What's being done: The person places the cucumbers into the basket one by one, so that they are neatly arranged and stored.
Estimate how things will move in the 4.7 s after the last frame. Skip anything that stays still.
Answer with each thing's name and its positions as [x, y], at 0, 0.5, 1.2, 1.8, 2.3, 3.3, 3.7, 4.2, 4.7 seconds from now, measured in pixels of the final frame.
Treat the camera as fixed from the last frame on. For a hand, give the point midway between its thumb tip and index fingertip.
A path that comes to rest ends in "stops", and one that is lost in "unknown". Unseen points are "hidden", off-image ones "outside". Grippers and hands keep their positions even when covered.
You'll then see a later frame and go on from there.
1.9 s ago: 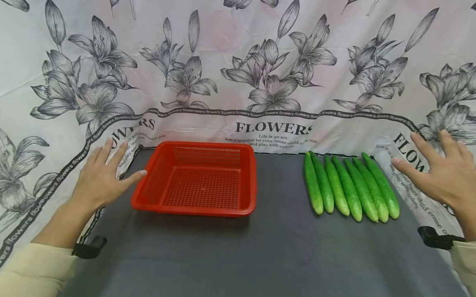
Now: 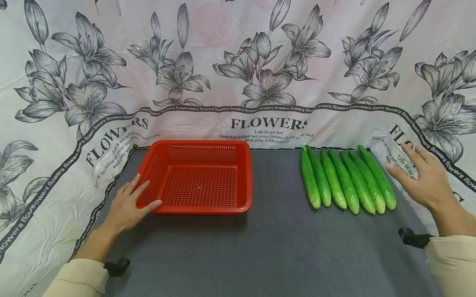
green cucumber: [379, 177] [379, 177] [379, 177] [379, 177] [379, 175] [382, 176] [384, 172] [383, 168] [370, 164]
right hand: [400, 155] [398, 158] [397, 164] [394, 172] [391, 177] [397, 184] [401, 181] [404, 181] [391, 173]

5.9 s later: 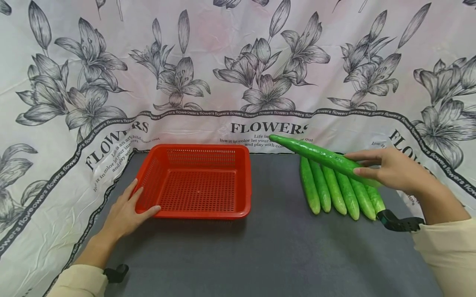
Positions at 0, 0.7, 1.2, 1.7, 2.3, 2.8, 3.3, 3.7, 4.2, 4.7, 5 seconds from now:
green cucumber: [325, 158] [281, 156] [247, 162] [220, 168] [203, 173] [193, 179] [191, 188] [197, 200] [197, 209] stops
right hand: [352, 164] [307, 159] [273, 162] [245, 166] [225, 169] [215, 175] [212, 183] [212, 192] [212, 203] [212, 197] [215, 184]

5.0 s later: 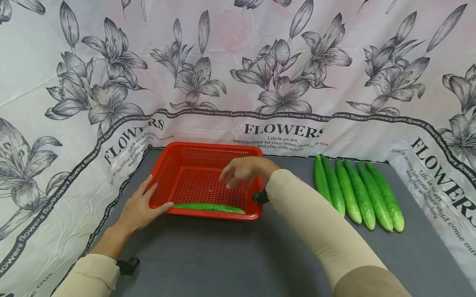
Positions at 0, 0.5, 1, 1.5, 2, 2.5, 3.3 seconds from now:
right hand: [228, 185] [232, 169] [245, 158] [276, 147] [316, 139] [348, 144] [392, 152]

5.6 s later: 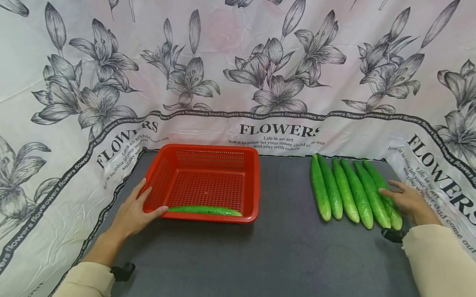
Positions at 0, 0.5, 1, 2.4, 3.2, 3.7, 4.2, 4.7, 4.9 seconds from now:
green cucumber: [384, 193] [385, 195] [393, 195] [391, 168] [355, 153] [322, 149] [287, 147] [252, 149] [243, 151]
right hand: [388, 183] [388, 191] [398, 191] [400, 165] [366, 150] [336, 145] [304, 144] [269, 147] [259, 149]

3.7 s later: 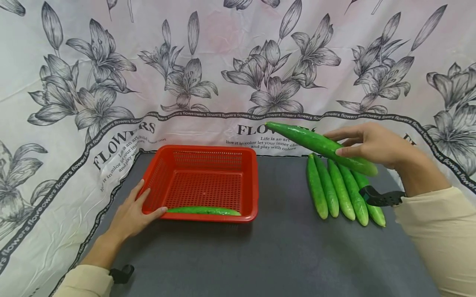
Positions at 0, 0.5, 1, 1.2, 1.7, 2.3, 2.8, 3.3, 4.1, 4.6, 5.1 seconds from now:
green cucumber: [323, 147] [290, 145] [256, 148] [246, 150] [227, 153] [209, 163] [205, 172] [201, 181] [200, 196] [201, 200] [203, 200]
right hand: [333, 144] [302, 143] [268, 146] [259, 148] [239, 152] [221, 161] [215, 170] [211, 179] [209, 192] [209, 195] [207, 187]

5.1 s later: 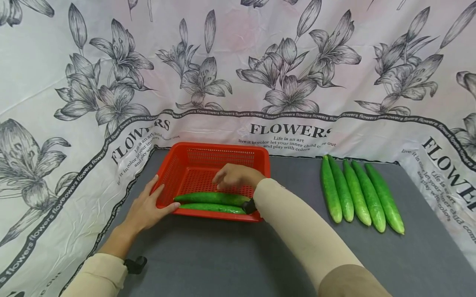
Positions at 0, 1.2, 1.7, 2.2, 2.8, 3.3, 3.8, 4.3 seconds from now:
right hand: [219, 185] [242, 152] [275, 145] [312, 145] [345, 146] [376, 145] [391, 147] [395, 153]

